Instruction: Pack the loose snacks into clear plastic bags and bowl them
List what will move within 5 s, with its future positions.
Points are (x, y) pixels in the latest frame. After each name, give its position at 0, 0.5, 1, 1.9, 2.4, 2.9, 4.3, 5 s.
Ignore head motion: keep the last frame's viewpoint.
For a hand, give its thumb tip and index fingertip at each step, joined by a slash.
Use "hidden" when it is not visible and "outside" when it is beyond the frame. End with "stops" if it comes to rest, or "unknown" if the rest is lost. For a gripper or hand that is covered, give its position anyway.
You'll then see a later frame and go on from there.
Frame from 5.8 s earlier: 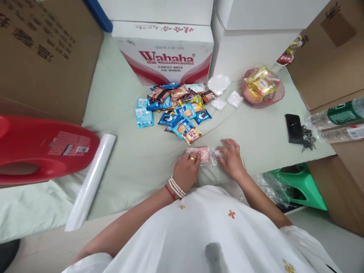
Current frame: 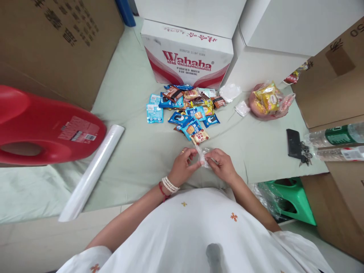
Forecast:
clear plastic bag: (202, 157) (196, 144) (188, 145) (199, 158) (200, 157) (202, 151) (194, 159) (203, 158)
left hand: (201, 160)/(195, 156) (172, 143)/(165, 143) (188, 151)/(187, 166) (197, 167)/(195, 168) (196, 159)/(195, 158) (185, 149)/(182, 151) (176, 160)/(177, 154) (175, 150)/(174, 146)
right hand: (208, 158)/(204, 158) (229, 158)/(225, 158) (212, 172)/(204, 172) (202, 154)/(201, 153) (203, 153)/(201, 155) (221, 151)/(220, 153) (205, 151)/(206, 154) (229, 136)/(228, 136)

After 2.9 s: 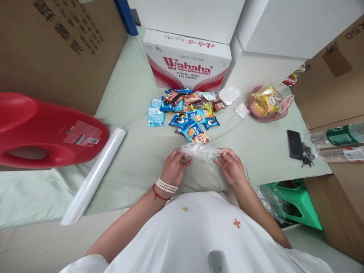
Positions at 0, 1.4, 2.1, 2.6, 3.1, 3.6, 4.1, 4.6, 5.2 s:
clear plastic bag: (202, 152) (195, 161) (203, 160) (201, 162) (204, 166) (201, 168) (201, 166) stops
blue and brown snack packets: (173, 102) (173, 102) (173, 102) (173, 102) (173, 102) (173, 102) (171, 102) (169, 89) (180, 99)
left hand: (186, 151)/(183, 153) (177, 162)/(178, 156) (176, 152)/(175, 148) (178, 156)/(181, 158) (181, 175)/(182, 159) (182, 165)/(177, 147) stops
right hand: (222, 152)/(221, 154) (205, 153)/(207, 156) (229, 137)/(228, 138) (182, 190)/(183, 191) (230, 162)/(228, 153) (220, 149)/(217, 142) (177, 107)/(174, 95) (170, 89)/(164, 83) (185, 103)/(186, 92)

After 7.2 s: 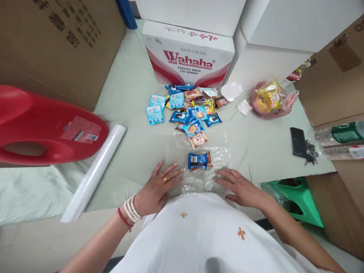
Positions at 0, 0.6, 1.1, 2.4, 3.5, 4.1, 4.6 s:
clear plastic bag: (200, 163) (200, 155) (195, 152) (190, 154) (200, 157) (204, 158) (191, 156)
blue and brown snack packets: (199, 161) (199, 161) (199, 161) (198, 158) (198, 157) (201, 156) (191, 157)
left hand: (167, 191)/(184, 177) (171, 154)/(170, 164) (166, 152)/(161, 144) (194, 159)/(198, 157) (202, 170)/(207, 158) (199, 168)/(206, 158) (183, 160)/(187, 156)
right hand: (226, 191)/(215, 181) (222, 155)/(224, 162) (209, 139)/(207, 132) (204, 158)/(196, 156) (208, 167)/(201, 166) (213, 157)/(214, 159) (187, 169)/(188, 152)

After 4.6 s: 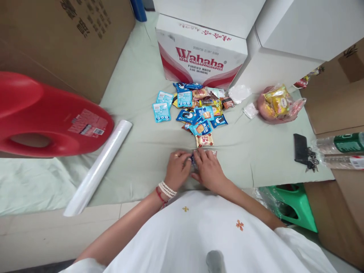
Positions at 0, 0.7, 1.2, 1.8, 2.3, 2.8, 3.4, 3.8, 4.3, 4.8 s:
clear plastic bag: (198, 157) (213, 151) hidden hidden (295, 100) stops
blue and brown snack packets: (196, 158) (212, 150) hidden hidden (295, 100) stops
clear plastic bag: hidden hidden hidden hidden hidden (228, 141) (211, 148) (211, 149) stops
small folded plastic bags: (250, 111) (250, 111) (250, 111) (250, 111) (249, 110) (228, 142) (243, 125) (238, 120) stops
left hand: (187, 160)/(192, 156) (214, 156)/(210, 148) (181, 164)/(177, 160) (182, 169)/(182, 163) (181, 170)/(182, 165) (216, 153)/(211, 152) (211, 154)/(204, 154) (210, 159)/(209, 160) (203, 150)/(201, 156) (208, 156)/(207, 158)
right hand: (191, 168)/(192, 152) (212, 156)/(211, 147) unknown

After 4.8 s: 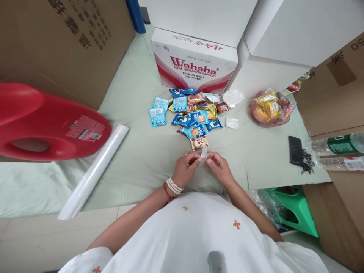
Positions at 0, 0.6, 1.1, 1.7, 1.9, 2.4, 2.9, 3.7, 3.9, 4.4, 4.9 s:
clear plastic bag: (204, 154) (201, 157) (196, 150) (194, 149) (191, 146) (197, 166) (193, 163) (195, 163) (195, 163) (199, 158) (200, 156)
left hand: (202, 158)/(201, 161) (194, 160)/(192, 162) (184, 155)/(181, 156) (155, 145)/(149, 141) (174, 151)/(177, 158) (187, 161)/(186, 163) (179, 162)/(178, 166) (183, 140)/(184, 144) (181, 142)/(181, 147) (183, 145)/(183, 152) (191, 154)/(192, 155)
right hand: (206, 159)/(204, 160) (226, 148)/(226, 151) (211, 156)/(212, 158) (218, 166)/(218, 169) (211, 174)/(209, 176) (216, 174)/(214, 175) (204, 151)/(205, 154) (208, 157)/(208, 161) (209, 161)/(207, 159) (210, 141)/(210, 144) (210, 146)/(207, 142)

